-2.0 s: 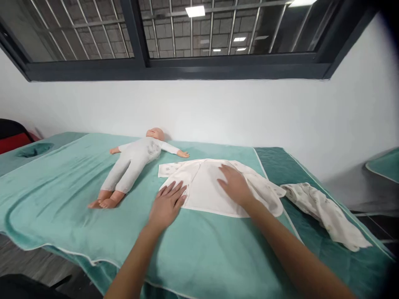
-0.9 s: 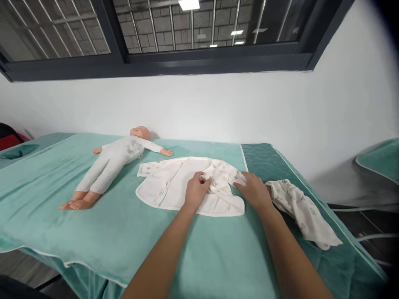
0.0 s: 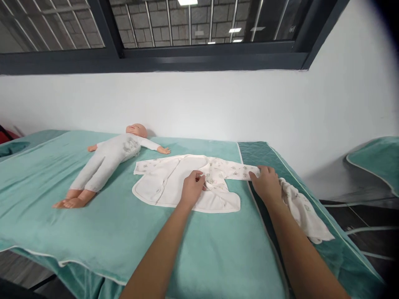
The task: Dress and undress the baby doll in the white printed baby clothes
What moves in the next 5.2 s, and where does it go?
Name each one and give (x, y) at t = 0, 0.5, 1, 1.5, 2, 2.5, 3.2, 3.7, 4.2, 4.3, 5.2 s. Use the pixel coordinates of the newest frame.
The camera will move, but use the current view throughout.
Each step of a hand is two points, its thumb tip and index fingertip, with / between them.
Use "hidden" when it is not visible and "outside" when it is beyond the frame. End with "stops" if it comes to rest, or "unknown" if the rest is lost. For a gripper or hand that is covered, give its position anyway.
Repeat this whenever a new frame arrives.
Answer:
left hand: (204, 176)/(204, 176) (208, 178)/(206, 176) (197, 173)/(198, 170) (214, 186)/(216, 182) (219, 190)/(222, 183) (215, 198)/(215, 197) (236, 211)/(241, 199) (238, 219)/(248, 215) (247, 219)/(249, 214) (247, 219)/(250, 214) (240, 206)/(240, 207)
right hand: (251, 173)/(257, 168) (241, 171)/(238, 167) (218, 167)/(216, 168) (209, 165)/(212, 174) (212, 169)/(213, 172) (217, 167)/(218, 161) (225, 161)/(225, 159) (227, 161)/(224, 159) (226, 162)/(223, 157) (221, 163)/(218, 159) (228, 158)/(230, 163)

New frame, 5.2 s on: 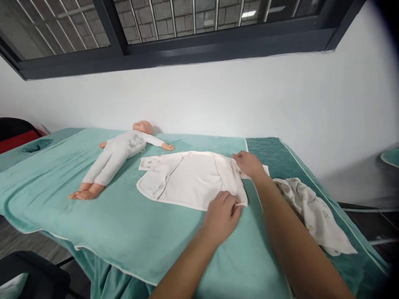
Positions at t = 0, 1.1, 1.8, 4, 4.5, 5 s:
white printed baby shirt: (193, 179) (189, 181) (187, 182) (132, 179) stops
baby doll: (122, 150) (122, 150) (122, 150) (165, 155) (191, 169) (187, 175)
left hand: (242, 207)/(242, 207) (235, 202)/(235, 211) (233, 200)/(234, 208) (148, 155)/(160, 155) (175, 172)/(183, 167) (173, 172)/(183, 167)
right hand: (233, 155)/(235, 161) (217, 176)/(218, 164) (214, 180)/(219, 166) (177, 124)/(192, 121) (199, 139)/(210, 134) (173, 148)/(175, 139)

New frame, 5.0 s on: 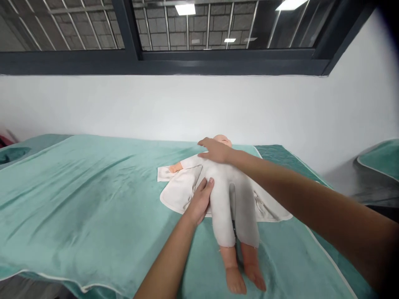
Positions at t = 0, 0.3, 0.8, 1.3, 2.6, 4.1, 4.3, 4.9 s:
white printed baby shirt: (215, 189) (215, 189) (209, 188) (213, 190) (237, 185) (266, 181) (276, 181) (273, 180)
baby doll: (229, 181) (227, 183) (233, 182) (240, 184) (237, 180) (230, 181) stops
left hand: (213, 179)/(215, 174) (208, 177)/(217, 180) (192, 168)/(191, 170) (181, 166)/(181, 165) (189, 166)/(189, 167) (207, 189)/(206, 191) (220, 196)/(217, 203) (216, 199)/(226, 178)
right hand: (199, 154)/(198, 145) (191, 169)/(191, 163) (194, 163)/(193, 155) (198, 166)/(202, 163) (257, 158)/(252, 160) (244, 169)/(236, 159) stops

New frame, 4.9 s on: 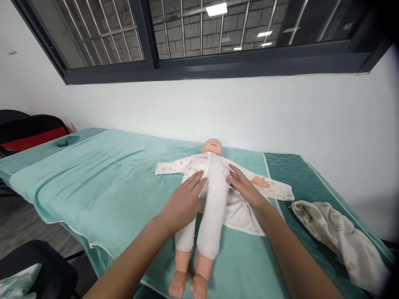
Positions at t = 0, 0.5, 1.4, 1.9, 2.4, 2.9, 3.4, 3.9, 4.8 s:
white printed baby shirt: (215, 187) (214, 185) (215, 185) (214, 182) (218, 183) (221, 183) (220, 181) (221, 180) (213, 177)
left hand: (195, 198)/(208, 180) (201, 193)/(216, 181) (218, 172)/(218, 164) (254, 176)/(258, 175) (250, 176)/(257, 175) (244, 172)/(250, 168) (241, 173)/(245, 170) (239, 176)/(241, 171) (229, 152)/(230, 149)
right hand: (230, 176)/(229, 164) (230, 174)/(230, 163) (228, 177)/(229, 163) (226, 182)/(223, 171) unknown

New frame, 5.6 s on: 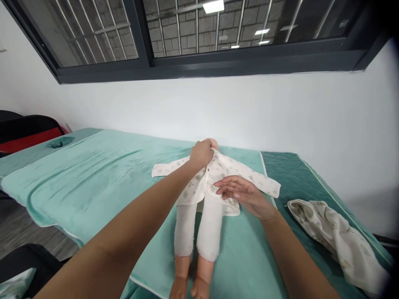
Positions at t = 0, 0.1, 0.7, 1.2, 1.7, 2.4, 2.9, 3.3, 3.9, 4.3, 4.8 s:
white printed baby shirt: (209, 178) (208, 178) (205, 176) (200, 178) (200, 180) (202, 181) (199, 183) (205, 185) (202, 186) (203, 184) (204, 183)
left hand: (209, 150)/(212, 148) (206, 151)/(210, 147) (175, 208)/(179, 197) (177, 210)/(181, 206) (173, 213)/(176, 212) (175, 205)/(180, 193) (163, 188)/(169, 192) unknown
right hand: (233, 192)/(223, 182) (233, 189)/(225, 181) (210, 208)/(207, 185) (216, 212)/(213, 199) (221, 210)/(217, 202) (223, 209)/(223, 207) (229, 207)/(229, 206) (268, 212)/(265, 215) (244, 214)/(262, 207) (233, 214)/(232, 207) (227, 217)/(225, 222)

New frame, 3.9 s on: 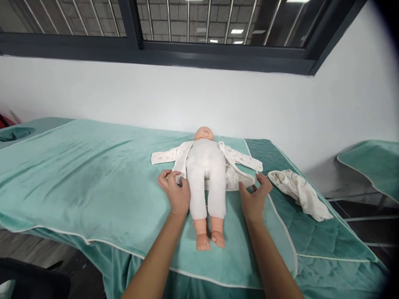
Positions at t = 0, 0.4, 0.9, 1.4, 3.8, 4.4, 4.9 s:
white printed baby shirt: (207, 164) (206, 163) (207, 163) (205, 164) (205, 163) (207, 151) (208, 152)
baby doll: (206, 166) (206, 166) (206, 166) (206, 166) (207, 166) (208, 157) (209, 160)
left hand: (180, 178)/(179, 174) (185, 184)/(184, 177) (183, 185)/(185, 183) (183, 185)/(183, 175) unknown
right hand: (242, 182)/(255, 175) (232, 185)/(231, 180) (228, 187)/(227, 192) (229, 165)/(233, 165) (231, 162)/(232, 167) (226, 149)/(223, 154) (226, 153)/(224, 157)

